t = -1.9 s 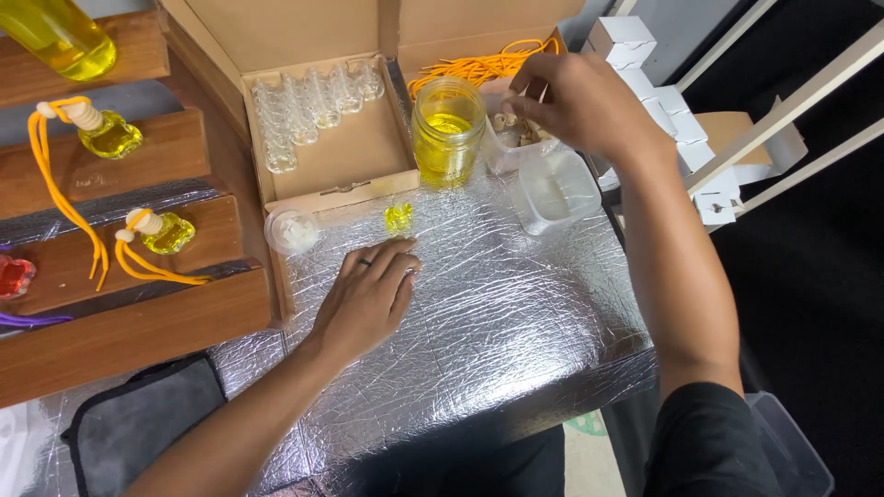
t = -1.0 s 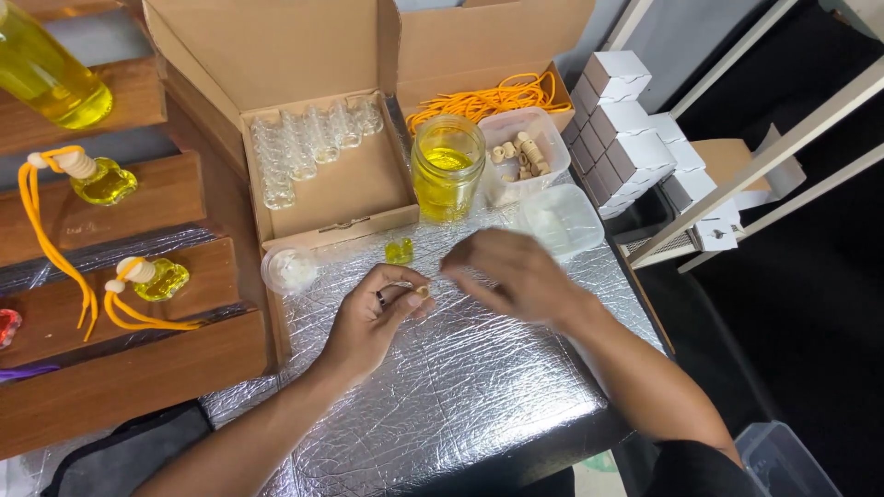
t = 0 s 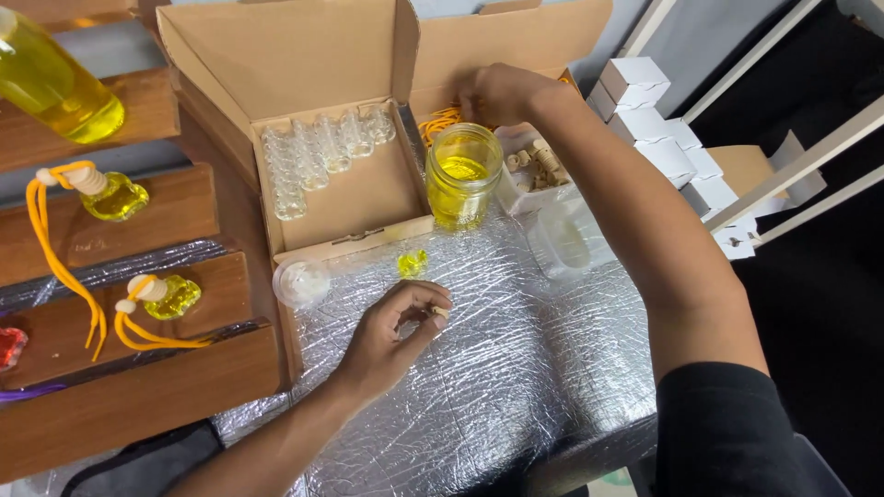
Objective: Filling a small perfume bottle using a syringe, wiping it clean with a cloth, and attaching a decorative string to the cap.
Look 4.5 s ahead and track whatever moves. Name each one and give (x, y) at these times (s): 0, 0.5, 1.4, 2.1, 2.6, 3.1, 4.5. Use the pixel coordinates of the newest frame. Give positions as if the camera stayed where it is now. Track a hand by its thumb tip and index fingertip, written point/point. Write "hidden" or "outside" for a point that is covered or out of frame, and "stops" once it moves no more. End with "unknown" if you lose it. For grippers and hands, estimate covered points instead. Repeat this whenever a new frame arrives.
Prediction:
small wooden bottle cap: (439, 312) (440, 313) (438, 305) (421, 296) (403, 284) (415, 295) (433, 310)
orange string: hidden hidden (479, 256) (452, 315) (452, 328) (460, 310) (456, 334)
left hand: (442, 320)/(448, 310) (443, 324)/(449, 311) (435, 313)/(443, 294) (420, 303)/(435, 284) (398, 289)/(406, 270) (408, 295)/(428, 280) (436, 317)/(436, 293)
right hand: (487, 114)/(471, 125) (467, 125)/(458, 129) (479, 348)/(465, 358) (482, 325)/(491, 321) (426, 337)/(433, 331) (438, 307)/(448, 304) (430, 302)/(426, 300)

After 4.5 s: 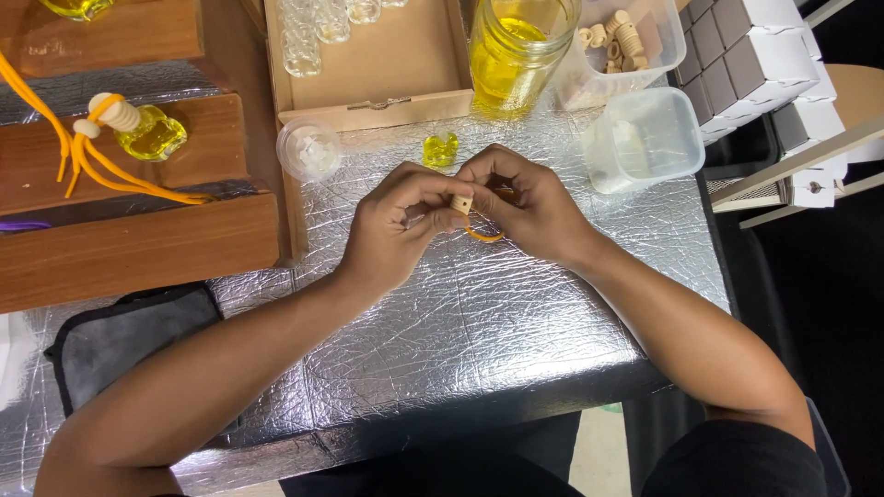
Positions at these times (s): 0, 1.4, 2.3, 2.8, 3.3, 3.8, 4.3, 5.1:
small wooden bottle cap: (461, 203) (454, 192) (452, 182) (452, 183) (451, 183) (458, 190) (462, 185) (469, 180)
orange string: (483, 236) (478, 240) (470, 240) (471, 242) (473, 243) (475, 247) (475, 225) (478, 214)
left hand: (463, 212)/(468, 183) (442, 194)/(457, 169) (436, 182)/(443, 170) (439, 181)/(444, 172) (440, 184)/(444, 181) (442, 188)/(446, 189) (430, 192)/(436, 197) (446, 193)/(453, 177)
right hand: (458, 195)/(455, 191) (467, 192)/(464, 186) (466, 189)/(465, 178) (464, 193)/(460, 184) (463, 202)/(468, 181) (458, 202)/(452, 176) (467, 196)/(463, 175) (473, 186)/(466, 165)

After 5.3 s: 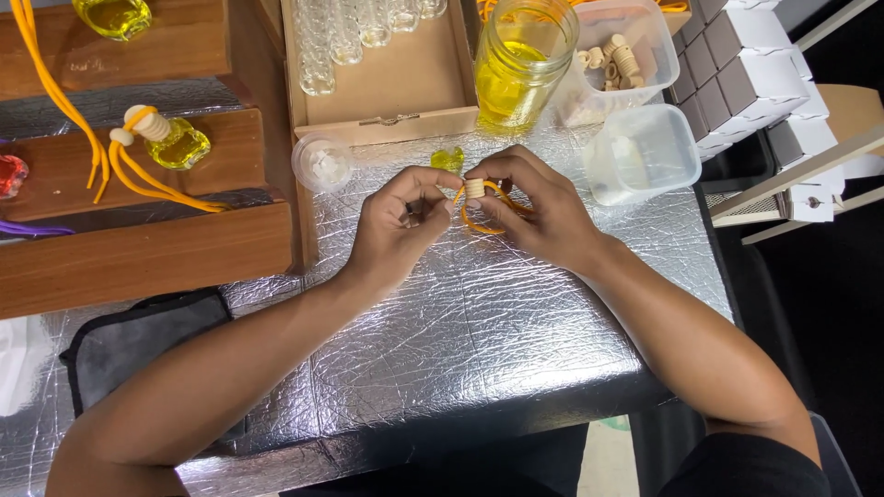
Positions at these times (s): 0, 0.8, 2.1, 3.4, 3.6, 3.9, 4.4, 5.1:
small wooden bottle cap: (474, 188) (486, 175) (493, 170) (501, 158) (493, 168) (472, 193) (473, 188) (482, 178)
orange string: (482, 226) (470, 201) (476, 201) (499, 234) (500, 243) (494, 255) (492, 251) (493, 241)
left hand: (449, 209)/(458, 183) (453, 253)/(469, 173) (465, 219)/(475, 167) (477, 366)/(444, 364) (464, 330)/(426, 330) (443, 199)/(445, 188) (450, 205)/(462, 182) (448, 218)/(466, 175)
right hand: (477, 199)/(473, 177) (487, 183)/(484, 159) (494, 178)/(494, 153) (496, 167)/(500, 145) (490, 178)/(492, 155) (468, 203)/(464, 181) (475, 197)/(468, 176) (482, 185)/(476, 161)

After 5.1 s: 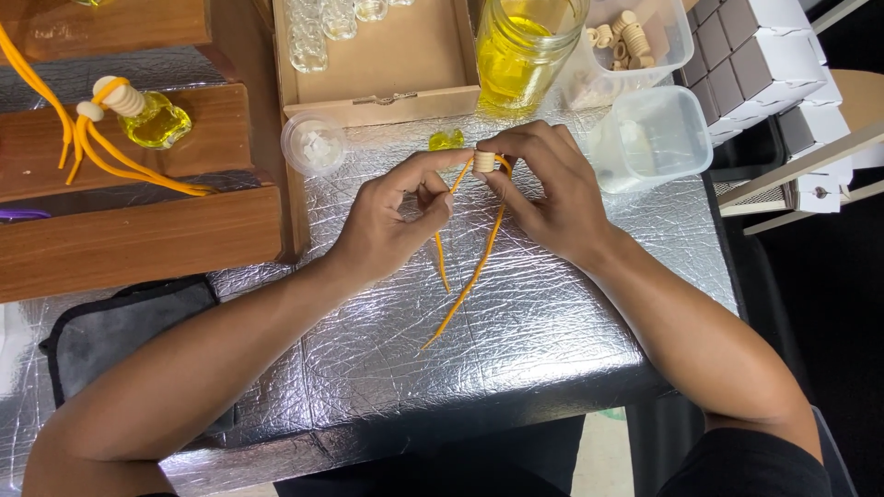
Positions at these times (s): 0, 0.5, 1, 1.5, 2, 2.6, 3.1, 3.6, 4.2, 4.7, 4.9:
small wooden bottle cap: (485, 162) (488, 157) (490, 155) (468, 182) (471, 187) (491, 156) (498, 144) (488, 161) (466, 185) (464, 178) (466, 174)
orange string: (495, 228) (497, 222) (494, 222) (490, 242) (470, 240) (470, 223) (489, 237) (496, 242) stops
left hand: (447, 203)/(467, 158) (446, 214)/(472, 151) (449, 223)/(473, 151) (455, 190)/(458, 176) (441, 176)/(478, 179) (478, 222)/(494, 231) (496, 316)/(494, 318) (487, 289)/(452, 328) (447, 194)/(458, 175) stops
right hand: (484, 169)/(479, 143) (490, 164)/(484, 140) (487, 163)/(483, 139) (464, 201)/(460, 168) (468, 197)/(460, 169) (490, 155)/(488, 139) (493, 140)/(492, 125) (482, 157)/(478, 145) (464, 190)/(459, 175) (465, 181)/(461, 166) (469, 177)/(464, 164)

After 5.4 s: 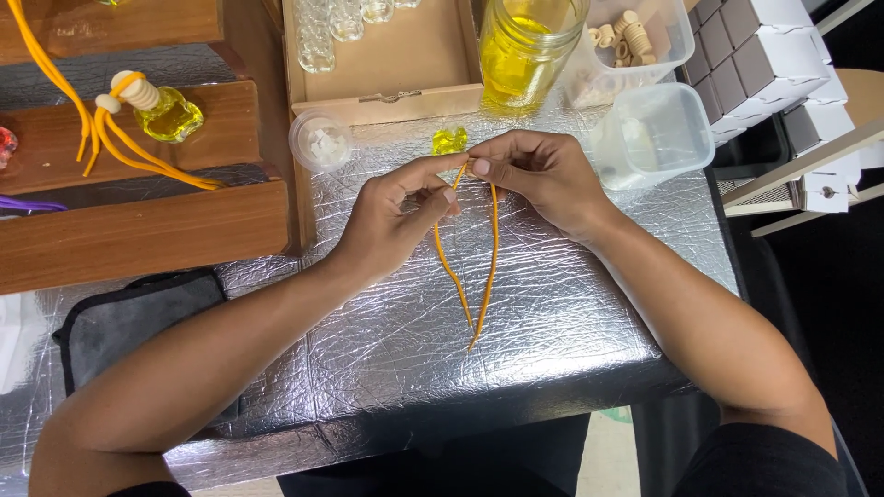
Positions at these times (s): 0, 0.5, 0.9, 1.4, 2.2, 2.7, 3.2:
small wooden bottle cap: (474, 166) (475, 189) (486, 161) (499, 139) (494, 136) (470, 167) (465, 172)
orange string: (495, 237) (487, 248) (476, 229) (488, 237) (488, 232) (501, 233) (500, 234)
left hand: (449, 196)/(468, 165) (435, 171)/(493, 172) (474, 228)/(499, 220) (490, 301)/(494, 302) (489, 317)/(483, 320) (428, 180)/(439, 196) (449, 193)/(455, 162)
right hand: (475, 169)/(470, 157) (480, 191)/(468, 170) (492, 156)/(480, 143) (504, 127)/(497, 121) (496, 126)/(489, 116) (471, 161)/(461, 148) (474, 175)/(464, 159)

